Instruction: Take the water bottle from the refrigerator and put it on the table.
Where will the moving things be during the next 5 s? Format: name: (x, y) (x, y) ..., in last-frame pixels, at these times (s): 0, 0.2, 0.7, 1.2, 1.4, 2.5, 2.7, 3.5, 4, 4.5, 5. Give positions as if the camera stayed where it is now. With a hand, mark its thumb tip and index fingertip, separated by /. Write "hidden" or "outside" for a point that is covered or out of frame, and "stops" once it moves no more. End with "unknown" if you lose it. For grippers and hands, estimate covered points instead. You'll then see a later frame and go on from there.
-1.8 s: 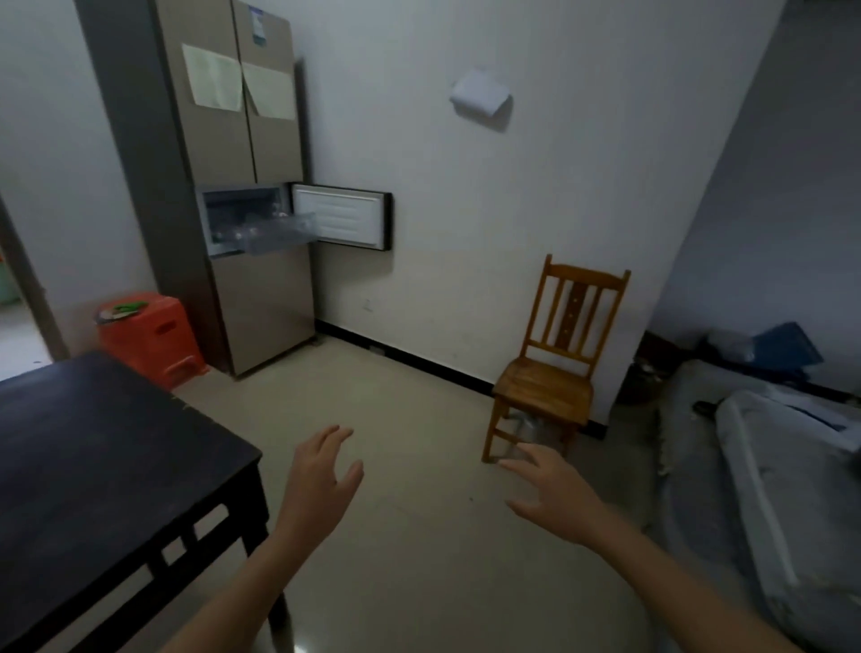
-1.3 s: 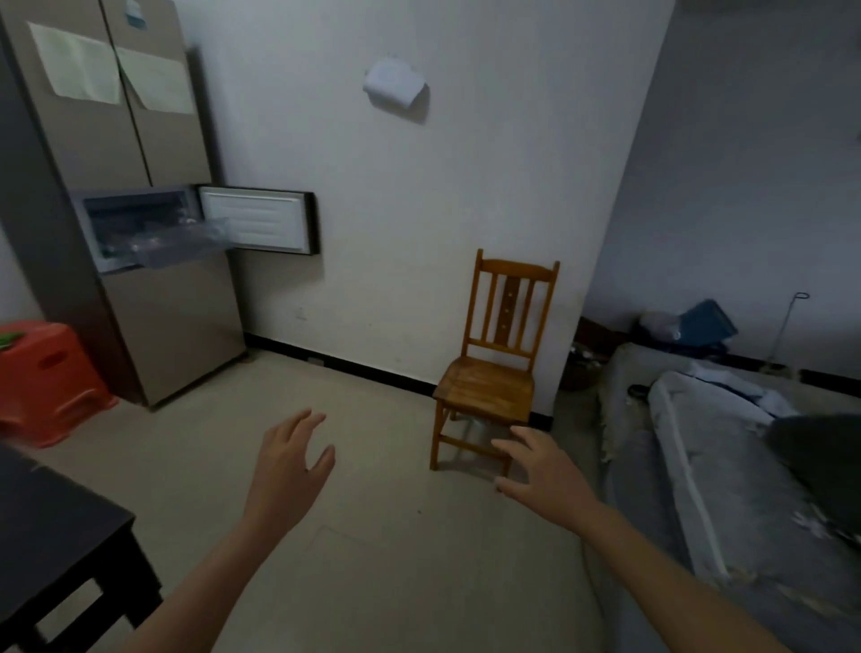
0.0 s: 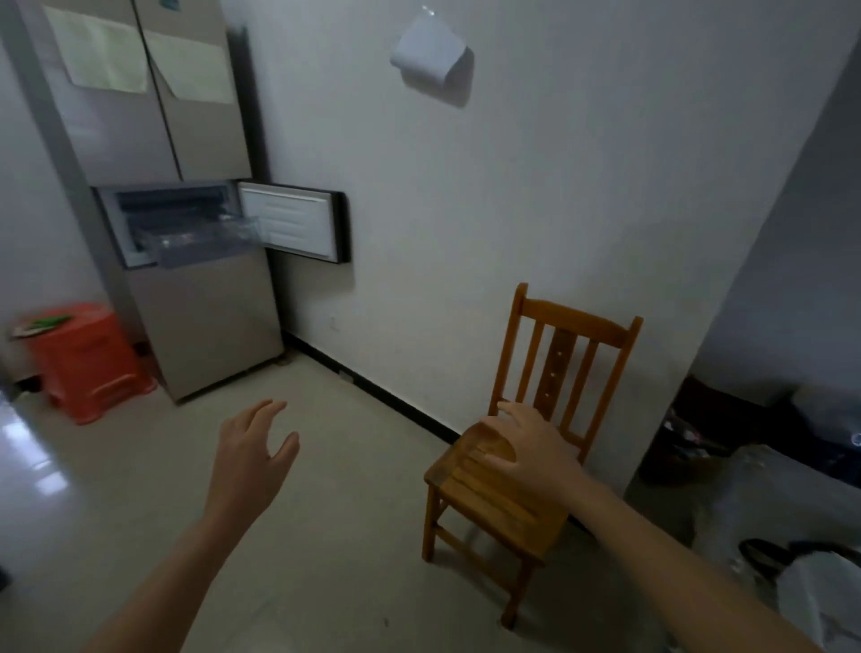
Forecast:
left hand: (291, 437)/(281, 401) (254, 412)/(242, 382) (233, 333)/(221, 312) (251, 283)/(240, 268) (253, 269)/(243, 256) (196, 250)/(188, 242) (197, 241)/(188, 233) (181, 214)/(172, 208) (172, 212)/(166, 209) (177, 227)/(171, 226) (182, 237)/(169, 236)
right hand: (477, 448)/(474, 408) (425, 408)/(419, 373) (368, 330)/(365, 313) (365, 268)/(361, 253) (353, 261)/(346, 247) (265, 236)/(259, 227) (258, 228)/(251, 219) (229, 215)/(224, 208) (214, 213)/(212, 206) (214, 219)/(214, 213) (220, 230)/(217, 217)

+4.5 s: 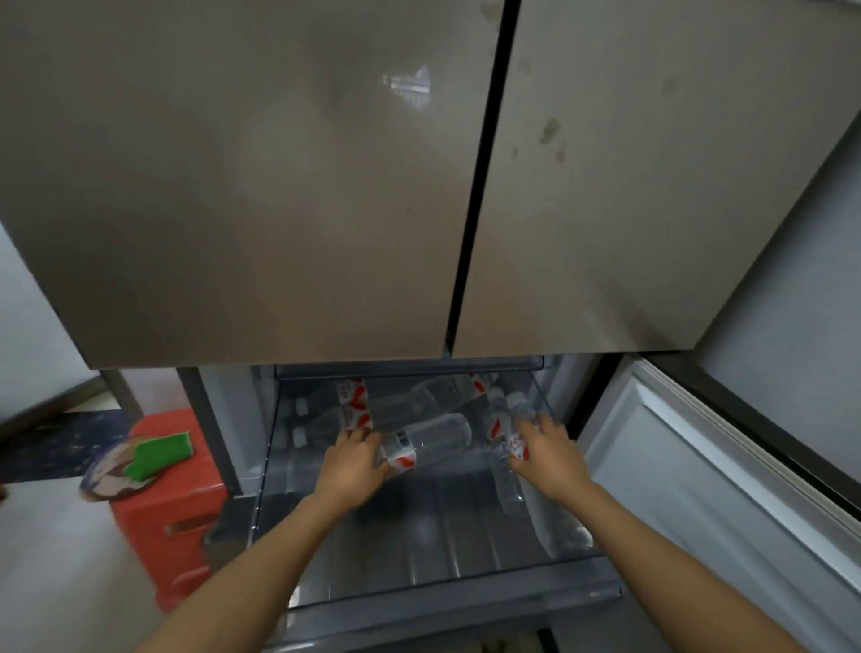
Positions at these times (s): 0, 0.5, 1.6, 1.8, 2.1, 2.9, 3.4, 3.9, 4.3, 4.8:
clear water bottle with red label: (420, 443) (414, 445) (400, 507) (424, 494) (427, 496) (152, 625) hidden hidden hidden hidden
clear water bottle with red label: (538, 478) (533, 479) (466, 478) (468, 475) (466, 480) (375, 434) outside hidden hidden hidden
left hand: (390, 458)/(382, 430) (398, 467)/(374, 434) (419, 492)/(384, 444) (449, 499)/(409, 447) (450, 501)/(418, 459) (150, 562)/outside unknown
right hand: (506, 451)/(514, 411) (506, 456)/(516, 401) (446, 494)/(475, 405) (447, 495)/(464, 415) (450, 500)/(460, 419) (343, 486)/(360, 334) outside unknown

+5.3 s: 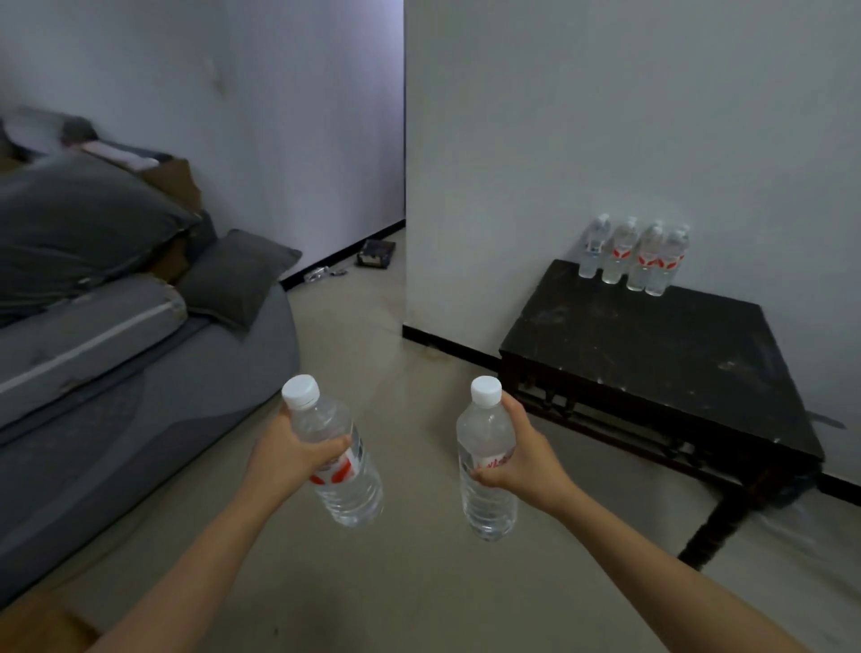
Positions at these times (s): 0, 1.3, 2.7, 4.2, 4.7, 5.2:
clear water bottle with red label: (334, 452) (322, 295) (408, 233) (575, 262) (590, 261) (593, 260)
clear water bottle with red label: (487, 458) (400, 313) (431, 253) (593, 269) (615, 270) (617, 261)
left hand: (350, 442)/(328, 407) (314, 272)/(321, 269) (405, 209)/(412, 218) (576, 250)/(582, 242) (586, 251)/(599, 243) (591, 251)/(606, 240)
right hand: (467, 470)/(487, 384) (377, 305)/(404, 266) (419, 239)/(446, 222) (580, 258)/(608, 246) (603, 257)/(627, 251) (609, 250)/(631, 240)

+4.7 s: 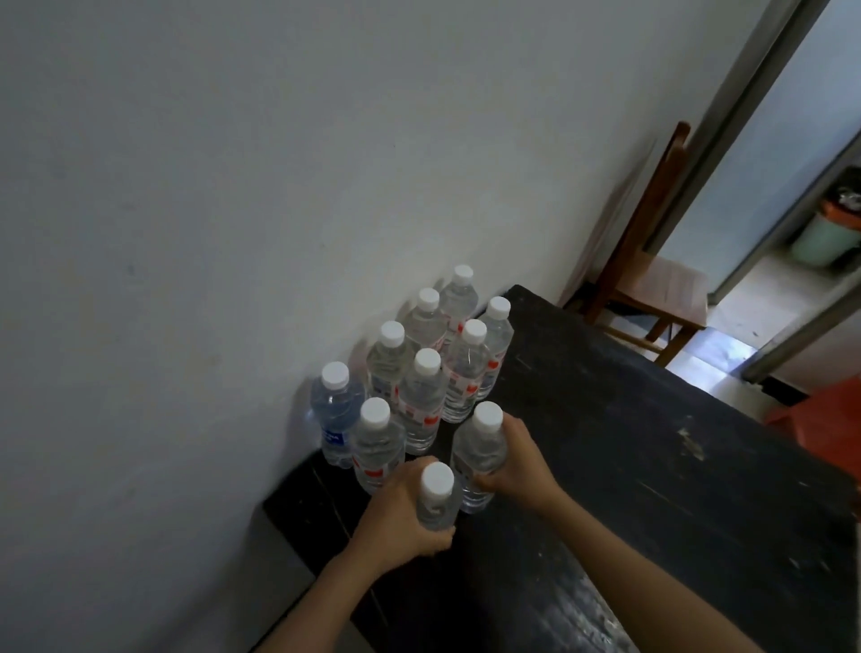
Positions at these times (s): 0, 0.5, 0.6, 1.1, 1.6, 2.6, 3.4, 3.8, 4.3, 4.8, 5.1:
clear water bottle with red label: (437, 501) (428, 484) (422, 474) (415, 479) (414, 480) (414, 480) hidden hidden hidden hidden hidden
clear water bottle with red label: (479, 456) (462, 434) (461, 438) (462, 439) (462, 439) (462, 439) hidden hidden hidden hidden hidden
left hand: (461, 530)/(452, 476) (453, 507)/(443, 443) (449, 496)/(435, 445) (440, 507)/(403, 445) (409, 576)/(399, 506) outside unknown
right hand: (466, 477)/(480, 415) (458, 450)/(461, 386) (458, 453)/(461, 389) (492, 490)/(524, 419) (537, 608)/(571, 541) unknown

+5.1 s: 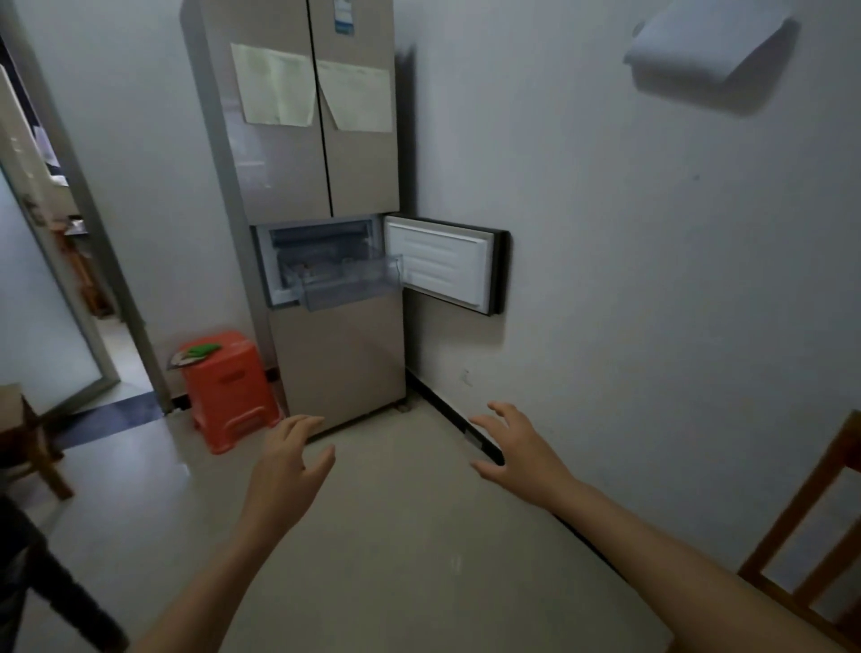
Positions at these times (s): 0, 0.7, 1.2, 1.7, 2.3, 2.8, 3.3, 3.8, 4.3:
left hand: (327, 450)/(321, 422) (332, 326)/(328, 315) (345, 287)/(340, 279) (345, 268)/(340, 261) (336, 240)/(333, 236) (349, 261)/(345, 260) (360, 272)/(346, 270) (347, 288)/(337, 272) (350, 275)/(339, 269)
right hand: (467, 457)/(467, 409) (417, 320)/(415, 297) (403, 277)/(402, 261) (393, 261)/(392, 249) (368, 241)/(368, 231) (364, 255)/(365, 250) (361, 267)/(365, 261) (361, 279)/(360, 263) (360, 270)/(361, 254)

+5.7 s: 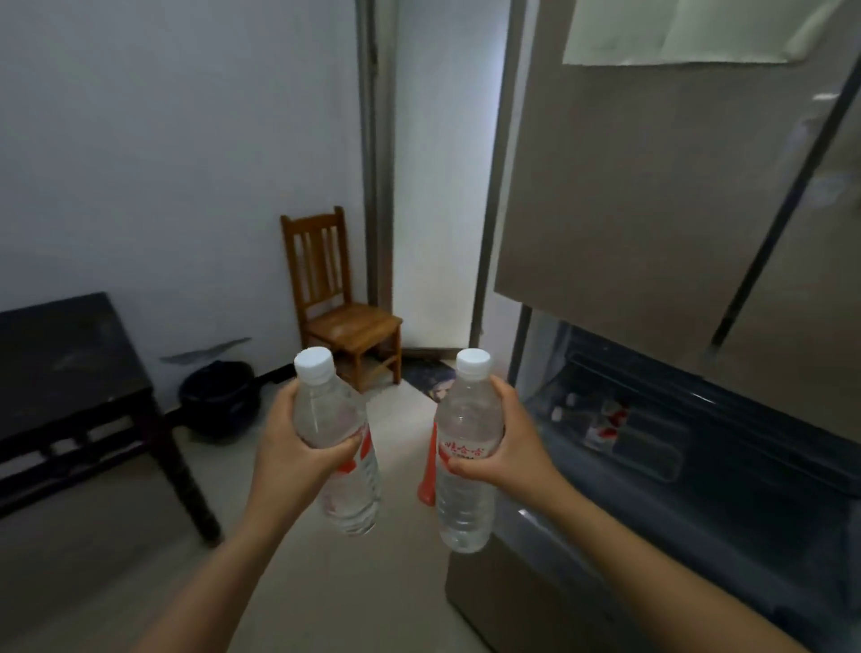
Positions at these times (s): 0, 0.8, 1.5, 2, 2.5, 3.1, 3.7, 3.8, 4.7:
clear water bottle with red label: (336, 442) outside hidden hidden hidden hidden outside outside outside
clear water bottle with red label: (468, 451) outside outside outside outside outside outside outside outside
left hand: (369, 440)/(327, 381) outside unknown
right hand: (438, 461)/(471, 370) outside outside outside unknown

